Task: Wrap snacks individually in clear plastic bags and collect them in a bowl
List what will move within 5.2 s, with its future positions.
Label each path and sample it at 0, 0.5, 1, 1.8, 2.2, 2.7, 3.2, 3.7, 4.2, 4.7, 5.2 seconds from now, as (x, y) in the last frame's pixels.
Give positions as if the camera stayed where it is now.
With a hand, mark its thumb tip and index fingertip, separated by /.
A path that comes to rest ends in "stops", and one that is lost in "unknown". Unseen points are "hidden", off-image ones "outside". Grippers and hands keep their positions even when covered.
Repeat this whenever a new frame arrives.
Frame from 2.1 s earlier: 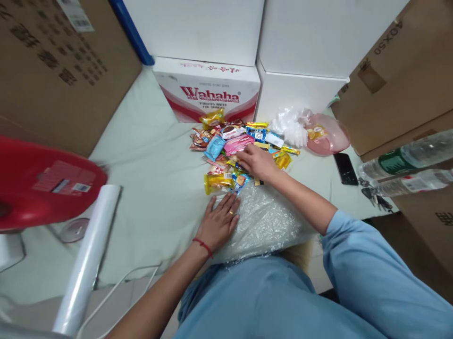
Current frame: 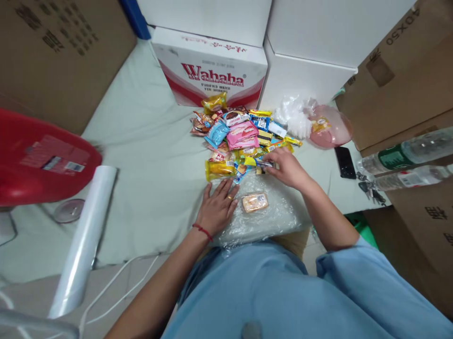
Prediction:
yellow and blue snack bar: (264, 163) (252, 203) (257, 200) (257, 200) (257, 200) (257, 200) (257, 200) (251, 201) (252, 202) (253, 203) (264, 199)
clear plastic wrap sheet: (259, 213) (259, 213) (257, 202) (256, 201) (252, 196) (257, 195) (258, 199) (256, 202) (256, 203) (256, 202) (267, 199)
left hand: (236, 200)/(240, 186) (234, 201)/(240, 186) (220, 214)/(231, 195) (222, 206)/(220, 208) (200, 199)/(197, 193) (244, 209)/(252, 196) (244, 209)/(251, 198) (223, 200)/(222, 180) (214, 212)/(213, 220) (234, 214)/(228, 217) (253, 209)/(262, 197)
right hand: (262, 169)/(260, 164) (258, 208)/(250, 198) (272, 223)/(264, 199) (276, 190)/(272, 192) (275, 186)/(271, 187) (266, 173)/(266, 171) (247, 188)/(248, 190) (255, 210)/(243, 210) (256, 211)/(245, 211) (255, 221)/(251, 217) (272, 205)/(264, 198)

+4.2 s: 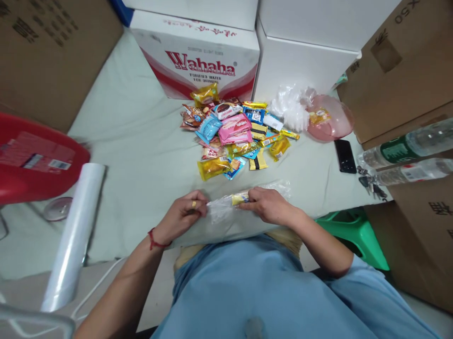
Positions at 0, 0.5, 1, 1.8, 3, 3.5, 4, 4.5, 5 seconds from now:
orange cracker packet: hidden hidden hidden hidden (250, 182) (333, 122) hidden hidden hidden
yellow and blue snack bar: (243, 199) (244, 200) (255, 196) (238, 193) (250, 174) (336, 114) hidden hidden hidden
clear plastic wrap sheet: (246, 201) (246, 200) (256, 196) (239, 193) (249, 182) (333, 121) hidden hidden hidden
left hand: (204, 210)/(204, 218) (225, 211)/(219, 215) (245, 206)/(255, 194) (246, 210)/(254, 205) (249, 185)/(248, 177) (239, 180)/(240, 181) (224, 195)/(223, 195) (228, 193)/(229, 197) (230, 192)/(230, 195)
right hand: (249, 208)/(238, 208) (247, 219)/(244, 214) (265, 202)/(256, 195) (240, 185)/(243, 191) (257, 177)/(248, 175) (335, 125)/(331, 119) unknown

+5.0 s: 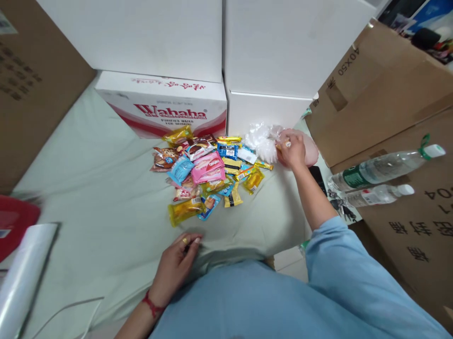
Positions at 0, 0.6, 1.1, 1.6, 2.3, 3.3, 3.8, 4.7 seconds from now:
clear plastic wrap sheet: (280, 144) (255, 202) (234, 211) (233, 219) (211, 229) (221, 233) (228, 220) (226, 229)
left hand: (201, 240)/(203, 240) (206, 226)/(210, 225) (231, 218)/(230, 220) (198, 220)/(194, 222) (190, 216)/(185, 222) (203, 221)/(207, 226) (191, 219)/(189, 223) (189, 249)/(185, 253)
right hand: (282, 145)/(283, 139) (269, 196)/(269, 202) (254, 208)/(255, 211) (263, 201)/(265, 205) (219, 244)/(217, 235) (246, 202)/(250, 202) (267, 190)/(269, 188) (269, 220)/(263, 226)

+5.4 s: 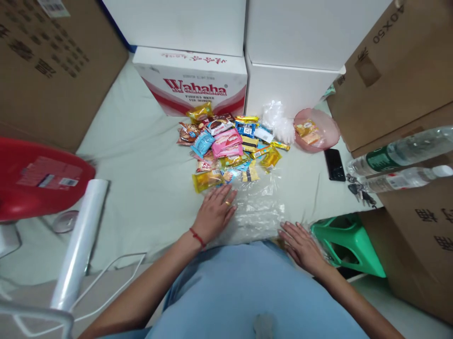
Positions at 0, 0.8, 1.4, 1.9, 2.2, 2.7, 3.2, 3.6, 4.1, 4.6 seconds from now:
clear plastic wrap sheet: (255, 209) (243, 219) stops
pink snack packets: (227, 143) (227, 143) (222, 150) (280, 152) (295, 175) (281, 187) (236, 207) (236, 208) (240, 201) (236, 203)
left hand: (234, 207)/(237, 194) (220, 210)/(220, 193) (220, 211)/(220, 195) (220, 211)/(221, 195) (219, 211)/(220, 195) (220, 211)/(221, 194) (219, 211)/(222, 195) (220, 210)/(221, 193) stops
right hand: (286, 244)/(278, 235) (259, 168)/(253, 167) (227, 164)/(222, 142) (280, 158)/(280, 142) (294, 181)/(296, 170) (282, 193)/(279, 179) (238, 218)/(236, 194) (245, 215)/(234, 198) (245, 214)/(238, 193) (242, 213)/(233, 194)

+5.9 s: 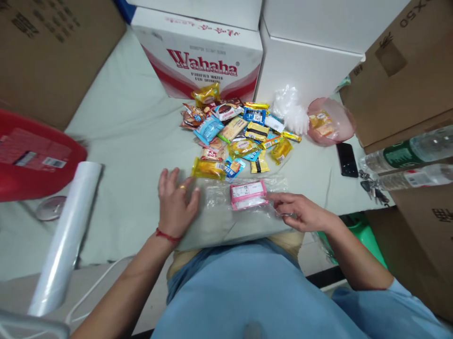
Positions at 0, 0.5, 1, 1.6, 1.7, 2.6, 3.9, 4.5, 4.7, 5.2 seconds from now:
left hand: (197, 192)/(200, 179) (223, 204)/(224, 202) (216, 191)/(211, 191) (216, 191)/(204, 176) (216, 191)/(205, 176) (227, 180)/(226, 182) (215, 200)/(210, 206) (247, 210)/(252, 197) (246, 208)/(252, 198) (245, 209)/(253, 201)
right hand: (283, 219)/(279, 223) (287, 200)/(277, 201) (279, 172)/(275, 169) (252, 166)/(250, 169) (253, 171)/(251, 175) (252, 199)/(243, 197) (251, 207)/(243, 205) (268, 199)/(259, 191) (272, 194)/(274, 183) (256, 185)/(257, 187)

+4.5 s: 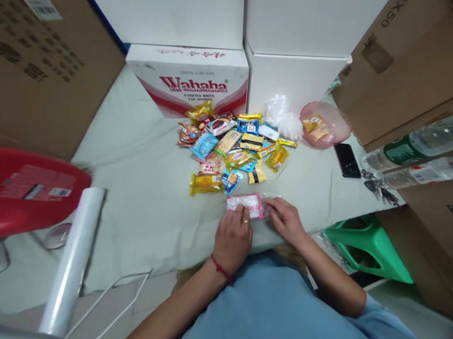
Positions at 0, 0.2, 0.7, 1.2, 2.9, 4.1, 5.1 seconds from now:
clear plastic wrap sheet: (249, 206) (250, 205) (244, 206) (236, 209) (327, 123) (310, 113) (321, 120)
pink snack packets: (245, 206) (245, 205) (245, 205) (237, 209) (327, 123) (310, 113) (321, 120)
left hand: (246, 222)/(250, 208) (246, 220)/(251, 209) (245, 221)/(253, 212) (228, 233)/(229, 212) unknown
right hand: (266, 209)/(257, 202) (271, 202)/(273, 191) (253, 195)/(255, 197) (241, 223)/(233, 203) (331, 108)/(332, 113) (319, 107)/(321, 110) (256, 182)/(260, 184)

